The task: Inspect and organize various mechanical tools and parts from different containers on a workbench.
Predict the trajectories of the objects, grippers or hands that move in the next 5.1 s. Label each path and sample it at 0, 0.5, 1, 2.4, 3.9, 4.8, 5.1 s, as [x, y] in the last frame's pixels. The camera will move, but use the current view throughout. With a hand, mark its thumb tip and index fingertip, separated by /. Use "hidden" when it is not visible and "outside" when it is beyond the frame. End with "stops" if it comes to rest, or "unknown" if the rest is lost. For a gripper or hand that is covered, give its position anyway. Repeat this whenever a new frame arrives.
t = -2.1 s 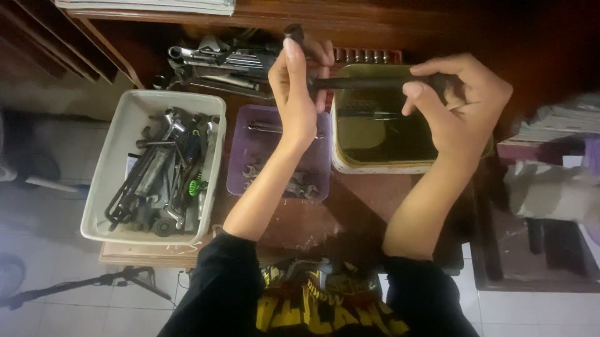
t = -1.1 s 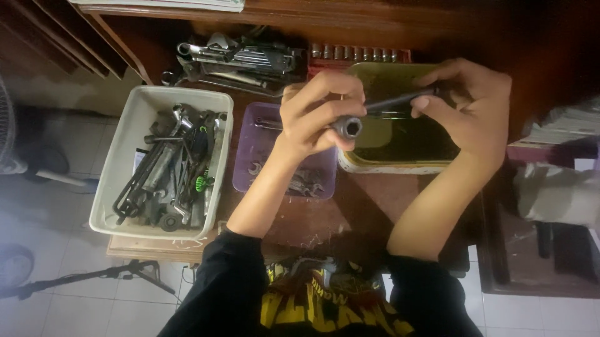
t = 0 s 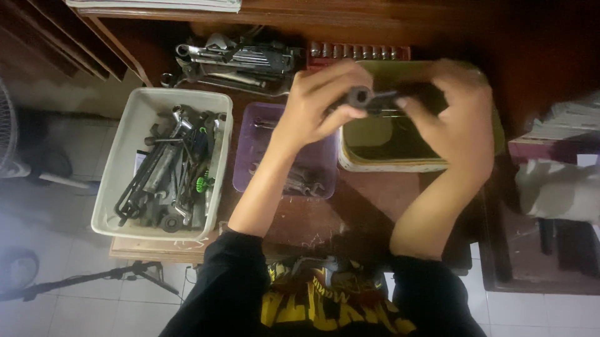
black three-way socket wrench: [370, 101] [377, 108] [374, 98] [368, 106] [341, 102] [366, 110] [376, 97]
left hand: [361, 113]/[358, 86] [374, 143]/[380, 109] [367, 122]/[361, 99] [332, 52]/[353, 40] [341, 48]/[345, 63] [349, 60]/[369, 59] [366, 68]/[359, 6]
right hand: [403, 102]/[414, 84] [426, 92]/[432, 72] [418, 92]/[434, 74] [423, 92]/[437, 73] [398, 100]/[409, 103] [428, 93]/[413, 102] [437, 79]/[423, 96]

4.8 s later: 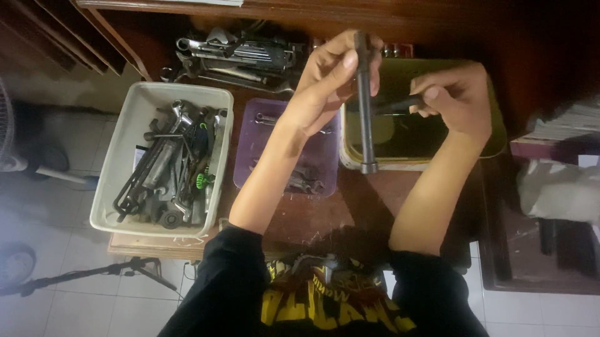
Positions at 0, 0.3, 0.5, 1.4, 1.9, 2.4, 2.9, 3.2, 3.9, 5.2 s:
black three-way socket wrench: [367, 109] [378, 95] [377, 89] [380, 99] [383, 98] [364, 90] [374, 106] [366, 106] [346, 108] hidden
left hand: [351, 58]/[372, 57] [369, 66]/[362, 3] [372, 127]/[391, 76] [368, 107]/[374, 79] [367, 114]/[375, 68] [341, 53]/[348, 39] [346, 99]/[357, 88] [345, 95]/[355, 75] [364, 74]/[349, 59] [231, 47]/[242, 26]
right hand: [430, 92]/[414, 101] [439, 78]/[425, 95] [432, 66]/[426, 97] [448, 102]/[480, 132] [440, 78]/[449, 113] [485, 76]/[463, 72] [393, 107]/[391, 95] [377, 122]/[376, 105] [385, 117]/[391, 92] [374, 131]/[375, 133]

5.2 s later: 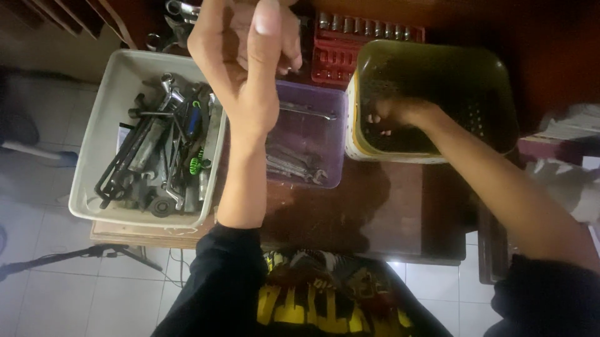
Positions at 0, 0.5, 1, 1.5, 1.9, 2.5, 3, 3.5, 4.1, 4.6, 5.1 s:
dark Y-shaped socket wrench: [172, 114] [172, 114] [172, 114] [172, 114] [172, 114] [172, 114] [172, 114] [163, 109] [257, 90] [418, 59] [395, 61]
left hand: [259, 17]/outside [279, 18]/[293, 1] [291, 20]/outside [299, 24]/[315, 17] [173, 48]/[214, 19] [320, 130]/[328, 106] [392, 195]/[391, 157] [368, 169]/[377, 133] [277, 68]/[299, 69] [379, 47]/[369, 44] [386, 61]/[396, 44]
right hand: [381, 120]/[381, 122] [378, 121]/[378, 125] [369, 110]/[368, 116] [406, 65]/[417, 72] [302, 154]/[306, 147] [194, 141]/[190, 135] [198, 134]/[177, 137] [165, 114]/[162, 110] outside [511, 30]/[500, 30] [469, 53]/[462, 48]

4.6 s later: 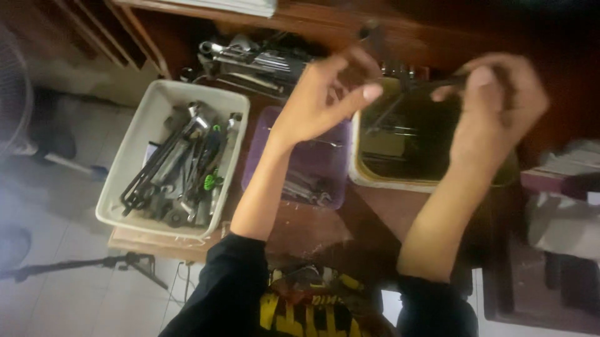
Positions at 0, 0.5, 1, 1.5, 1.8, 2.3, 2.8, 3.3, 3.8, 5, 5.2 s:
dark Y-shaped socket wrench: [405, 91] [387, 92] [377, 91] [372, 101] [373, 108] [348, 89] [342, 80] [356, 72] [367, 86] [373, 91] [376, 94]
left hand: [371, 81]/[364, 79] [378, 92]/[387, 78] [365, 83]/[373, 75] [362, 90]/[370, 85] [362, 97]/[370, 91] [341, 70]/[357, 78] [330, 53]/[357, 62] [338, 69]/[330, 72] [347, 81]/[340, 73] [360, 69]/[367, 70] [370, 78]/[375, 82]
right hand: [477, 68]/[471, 68] [446, 86]/[442, 83] [448, 94]/[456, 77] [442, 99]/[447, 82] [437, 103]/[441, 85] [404, 124]/[407, 114] [384, 128]/[394, 119] [367, 133]/[373, 127] [362, 136]/[369, 120] [383, 154]/[408, 122] [369, 144]/[384, 124]

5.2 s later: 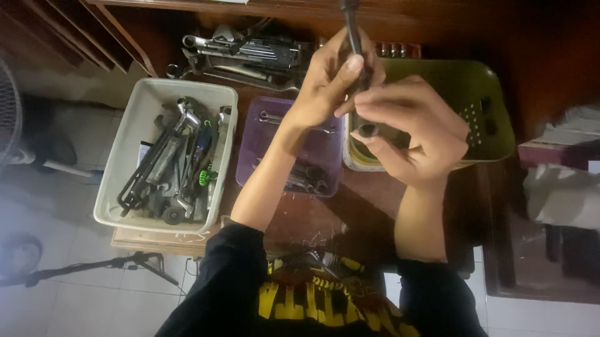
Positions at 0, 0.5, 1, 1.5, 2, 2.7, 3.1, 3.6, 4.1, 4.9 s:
dark Y-shaped socket wrench: [362, 75] [362, 80] [365, 100] [361, 107] [354, 130] [358, 123] [352, 146] [350, 128] [351, 120] [358, 125]
left hand: [355, 58]/[363, 62] [358, 58]/[366, 58] [366, 87]/[376, 86] [365, 90]/[373, 96] [342, 89]/[343, 74] [372, 92]/[375, 84] [382, 134]/[403, 111] [356, 78]/[359, 71] [313, 92]/[311, 74] [350, 130]/[357, 113]
right hand: [356, 129]/[370, 107] [362, 117]/[376, 100] [353, 108]/[372, 88] [355, 112]/[375, 92] [363, 138]/[368, 118] [339, 158]/[350, 144] [328, 155]/[341, 139] [352, 145]/[363, 127] [383, 122]/[390, 106] [370, 130]/[364, 116]

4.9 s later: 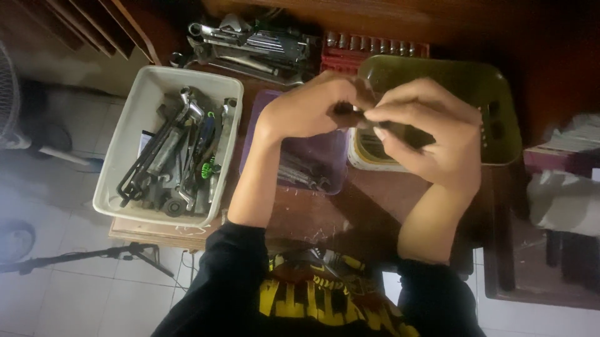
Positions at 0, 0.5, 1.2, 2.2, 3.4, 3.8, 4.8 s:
dark Y-shaped socket wrench: [366, 120] [371, 115] [376, 113] [377, 114] [370, 117] [376, 113] [372, 119]
left hand: [356, 125]/[363, 107] [359, 116]/[375, 109] [367, 109]/[374, 93] [372, 134]/[385, 117] [379, 135]/[372, 106] [378, 127]/[377, 104] [380, 129]/[377, 101]
right hand: [378, 125]/[373, 110] [379, 129]/[377, 107] [371, 126]/[380, 107] [380, 122]/[388, 100] [372, 130]/[384, 108] [378, 127]/[391, 101] [371, 128]/[381, 105]

